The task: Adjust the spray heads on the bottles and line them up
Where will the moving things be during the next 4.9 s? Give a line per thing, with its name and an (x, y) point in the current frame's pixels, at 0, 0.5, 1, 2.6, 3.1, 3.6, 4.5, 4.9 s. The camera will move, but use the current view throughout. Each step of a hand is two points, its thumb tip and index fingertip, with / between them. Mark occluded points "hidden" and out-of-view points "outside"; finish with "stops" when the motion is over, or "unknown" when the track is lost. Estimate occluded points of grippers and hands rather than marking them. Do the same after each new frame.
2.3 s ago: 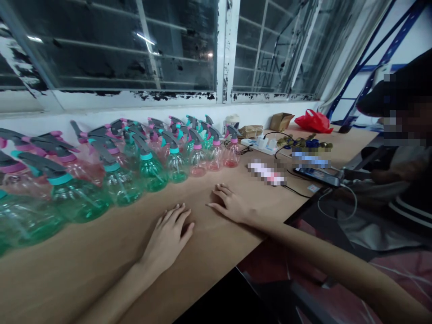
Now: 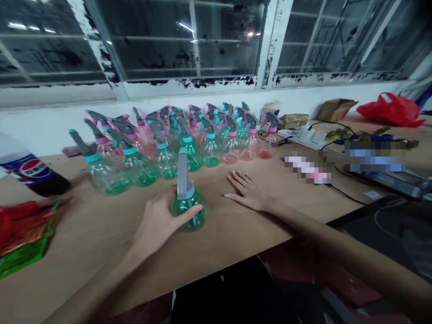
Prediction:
green spray bottle with grey trigger head: (188, 200) (192, 200) (188, 198) (190, 192) (199, 187) stops
left hand: (197, 204)/(190, 189) (201, 188)/(192, 161) (198, 181)/(204, 161) (196, 179)/(198, 172) (205, 173)/(208, 173) (204, 177)/(206, 166) unknown
right hand: (228, 197)/(229, 177) (227, 197)/(228, 177) (210, 200)/(206, 184) (196, 198)/(192, 187) (197, 198)/(192, 186) stops

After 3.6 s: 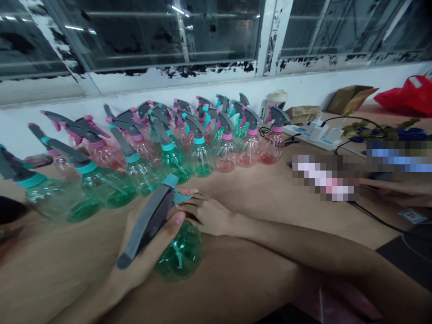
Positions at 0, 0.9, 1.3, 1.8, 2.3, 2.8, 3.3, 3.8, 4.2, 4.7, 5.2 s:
green spray bottle with grey trigger head: (174, 236) (173, 237) (173, 238) (171, 232) (171, 232) (165, 240) (168, 233) (165, 236) (164, 237) outside outside

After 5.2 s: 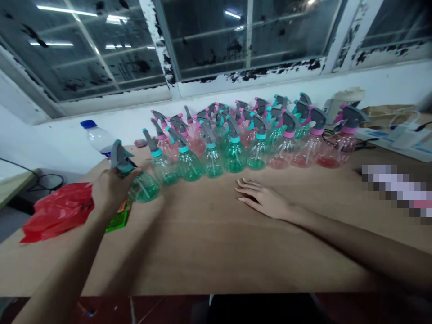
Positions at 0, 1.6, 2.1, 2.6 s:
green spray bottle with grey trigger head: (137, 179) (133, 170) stops
green spray bottle with grey trigger head: (163, 164) (164, 182) (232, 213) (245, 214)
left hand: (141, 172)/(130, 181) (181, 175)/(155, 182) (240, 226)/(217, 218) (258, 205)/(247, 174)

